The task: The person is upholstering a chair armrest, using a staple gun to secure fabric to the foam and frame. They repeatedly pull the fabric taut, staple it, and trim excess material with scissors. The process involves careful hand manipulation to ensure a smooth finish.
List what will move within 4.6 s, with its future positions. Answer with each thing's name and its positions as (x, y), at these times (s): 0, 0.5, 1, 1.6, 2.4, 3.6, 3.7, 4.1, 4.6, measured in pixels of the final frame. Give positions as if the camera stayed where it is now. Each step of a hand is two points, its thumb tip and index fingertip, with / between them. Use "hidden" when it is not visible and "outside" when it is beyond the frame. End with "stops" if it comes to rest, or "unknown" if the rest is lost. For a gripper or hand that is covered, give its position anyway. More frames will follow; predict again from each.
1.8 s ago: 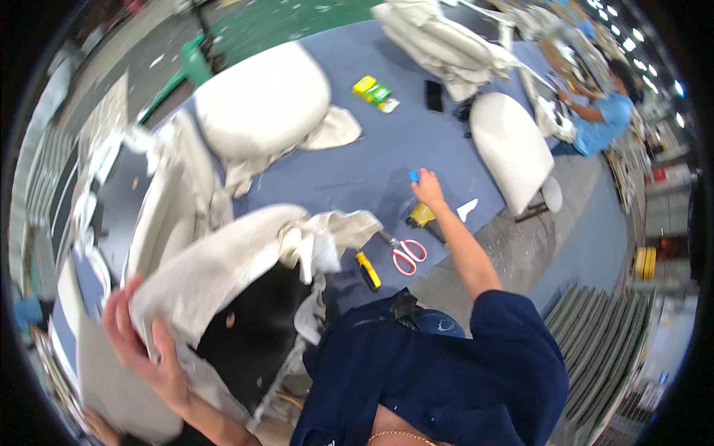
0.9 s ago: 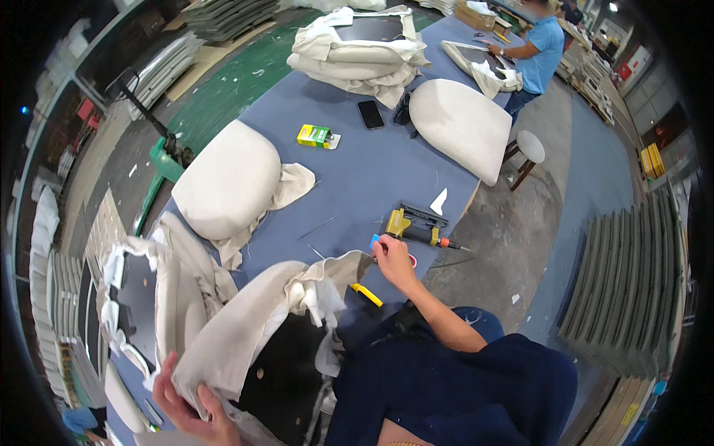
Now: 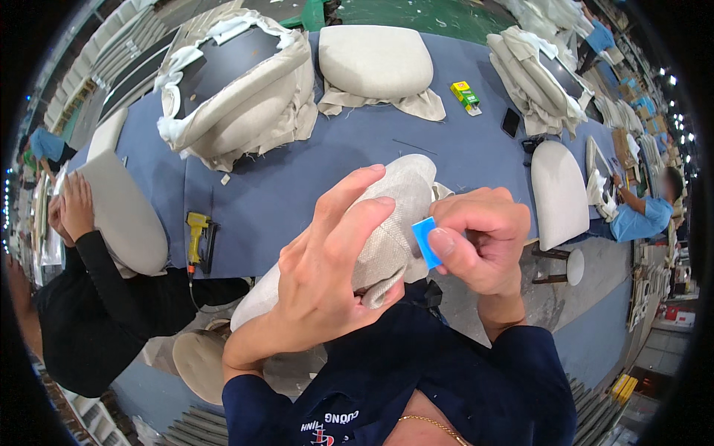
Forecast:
beige fabric chair cushion with black backing: (357, 245) (353, 250) (361, 231) (423, 146) (309, 165) (357, 167) (353, 167) (354, 167) (354, 174)
small blue blade: (427, 242) (425, 250) (441, 265) (448, 173) stops
yellow pneumatic staple gun: (481, 207) (481, 207) (481, 207) (481, 207) (500, 209) (522, 139) (509, 141) (495, 137) (490, 141)
left hand: (393, 261)/(384, 194) (406, 274)/(406, 216) (420, 285)/(434, 221) (373, 179)/(370, 121) (398, 131)/(403, 83) (400, 110)/(419, 69) (396, 107)/(415, 66) (397, 114)/(416, 72) (395, 132)/(415, 68)
right hand: (423, 235)/(433, 245) (422, 242)/(439, 250) (432, 243)/(461, 246) (455, 170)/(452, 176) (495, 204)/(496, 195) (503, 160)/(491, 121) (494, 160)/(480, 124) (481, 157)/(466, 119) (476, 153)/(476, 130)

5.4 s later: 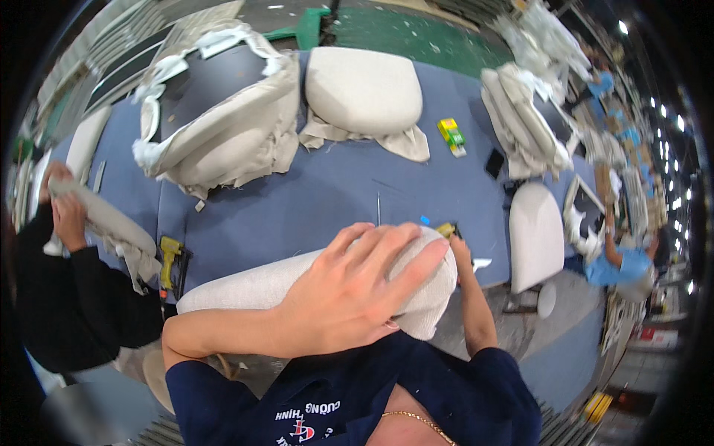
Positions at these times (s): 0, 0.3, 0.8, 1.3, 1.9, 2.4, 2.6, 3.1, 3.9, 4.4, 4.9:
beige fabric chair cushion with black backing: (335, 284) (367, 261) (362, 250) (315, 213) (307, 214) (296, 256) (277, 259) (278, 276) (324, 300) stops
yellow pneumatic staple gun: (448, 232) (453, 250) stops
wad of white fiber batting: hidden hidden hidden hidden hidden hidden (390, 219) (419, 202) (327, 117) (368, 139) (341, 185)
left hand: (387, 312)/(440, 242) (387, 290)/(441, 276) (376, 290)/(405, 272) (335, 159)/(355, 131) (346, 93)/(349, 111) (317, 133)/(318, 133) (318, 161)/(304, 148) (380, 188)/(383, 163) (327, 134)/(346, 134) (370, 159)/(381, 174) (330, 149)/(348, 192)
right hand: (444, 250)/(451, 239) (416, 262)/(424, 247) (406, 253)/(412, 242) (379, 251)/(385, 231) (366, 279)/(364, 272) (365, 249)/(363, 240) (378, 225)/(390, 208) (435, 203)/(428, 200) (343, 130)/(323, 113) (374, 124)/(347, 117) (343, 171)/(332, 187)

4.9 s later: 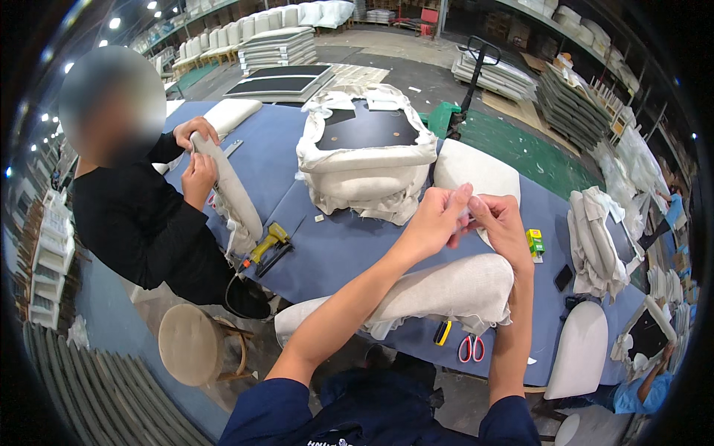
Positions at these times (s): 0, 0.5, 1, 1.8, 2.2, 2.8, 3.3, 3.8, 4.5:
beige fabric chair cushion with black backing: (418, 295) (418, 295) (398, 285) (412, 282) (423, 275) (389, 260) (372, 261) (382, 268) (372, 282)
wad of white fiber batting: (466, 212) (507, 175) (500, 165) (481, 252) hidden hidden hidden hidden hidden
left hand: (468, 187)/(466, 221) (483, 212)/(476, 213) (462, 273)/(492, 251) (464, 226)/(468, 222) (453, 234)/(466, 224) (368, 235)/(376, 223) (378, 244)/(379, 230) (402, 220)/(405, 207) (404, 225)/(411, 214)
right hand: (472, 200)/(459, 213) (521, 171)/(507, 173) (498, 154)/(488, 174) (468, 251)/(485, 244) (437, 258)/(451, 246) (481, 293)/(485, 278) (485, 288)/(493, 285) (475, 270)/(472, 269) (429, 246)/(434, 254)

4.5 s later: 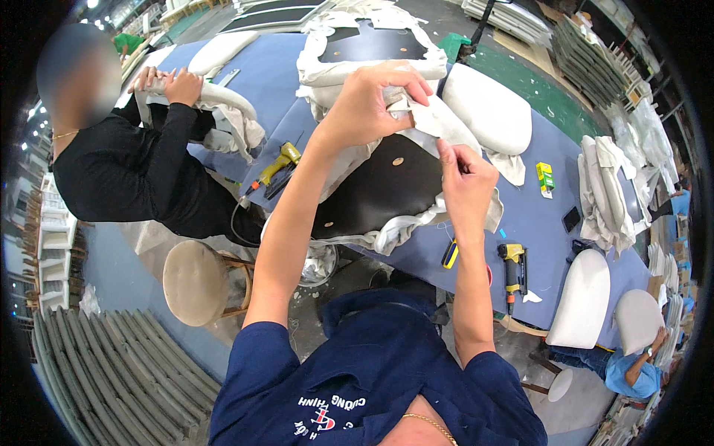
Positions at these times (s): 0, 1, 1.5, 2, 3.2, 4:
beige fabric chair cushion with black backing: (379, 184) (407, 184) (435, 216) (442, 232) (454, 221) (461, 211)
left hand: (415, 117)/(422, 104) (416, 167)/(418, 138) (423, 251)/(456, 195) (429, 277)/(466, 233) (493, 286)/(506, 244) (508, 255)/(523, 221)
right hand: (442, 143)/(447, 155) (454, 194)/(456, 203) (458, 235)/(470, 242) (461, 261)/(472, 267) (496, 263)/(511, 255) (512, 246)/(517, 266)

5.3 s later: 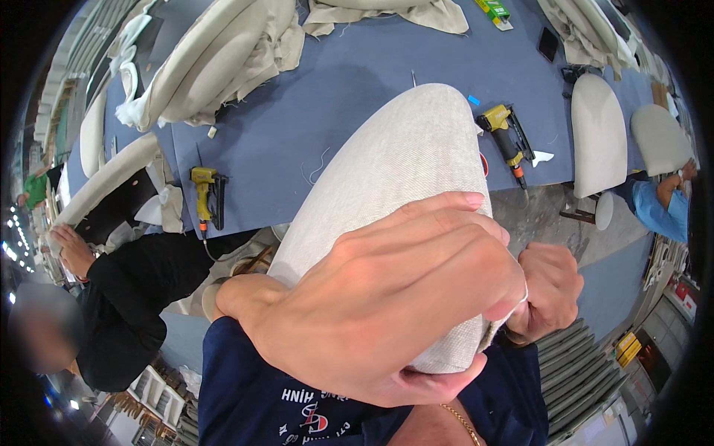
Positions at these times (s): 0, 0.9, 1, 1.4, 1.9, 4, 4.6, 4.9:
beige fabric chair cushion with black backing: (390, 217) (401, 206) (409, 203) (423, 239) (425, 224) (428, 234) stops
wad of white fiber batting: hidden hidden hidden hidden hidden hidden (328, 92) (342, 88)
thin dark metal rod: hidden hidden hidden hidden hidden (297, 54) (308, 52) (336, 53)
left hand: (465, 350)/(460, 329) (486, 335)/(495, 303) (489, 335)/(508, 297) (500, 228)/(511, 228) (524, 208)/(528, 233) (268, 61)/(286, 35) (312, 109)/(293, 68) (349, 101)/(364, 129)
right hand: (484, 308)/(509, 284) (499, 295)/(516, 277) (498, 294)/(518, 278) (496, 284)/(517, 279) (515, 298)/(518, 294) (318, 87)/(331, 75) (316, 92)/(338, 92) (358, 66)/(371, 87)

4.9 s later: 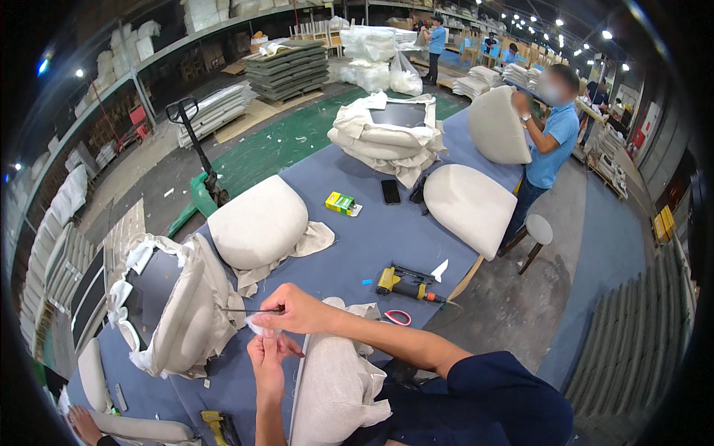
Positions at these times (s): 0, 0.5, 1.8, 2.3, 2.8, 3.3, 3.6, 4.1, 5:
beige fabric chair cushion with black backing: (335, 379) (335, 379) (280, 369) (237, 385) (241, 399) (241, 399) (245, 399) (251, 401) (257, 408)
wad of white fiber batting: (259, 324) hidden (201, 259) (242, 324) (204, 371) hidden hidden hidden hidden
thin dark metal rod: (248, 310) (218, 273) hidden (270, 302) (217, 345) (214, 358) (235, 368) (238, 375) hidden
left hand: (264, 329)/(281, 340) (203, 401)/(206, 396) (250, 376)/(241, 378) (178, 363)/(189, 372) (187, 377)/(200, 385) (193, 378)/(204, 389) (203, 377)/(211, 387) (221, 382)/(225, 391) (260, 400)/(259, 404)
right hand: (257, 312)/(272, 318) (225, 281)/(240, 288) (195, 275)/(203, 268) (228, 328)/(239, 323) (201, 377)/(206, 371) (232, 370)/(230, 369) (251, 377)/(255, 381) (250, 385)/(254, 393) (268, 386)/(269, 389)

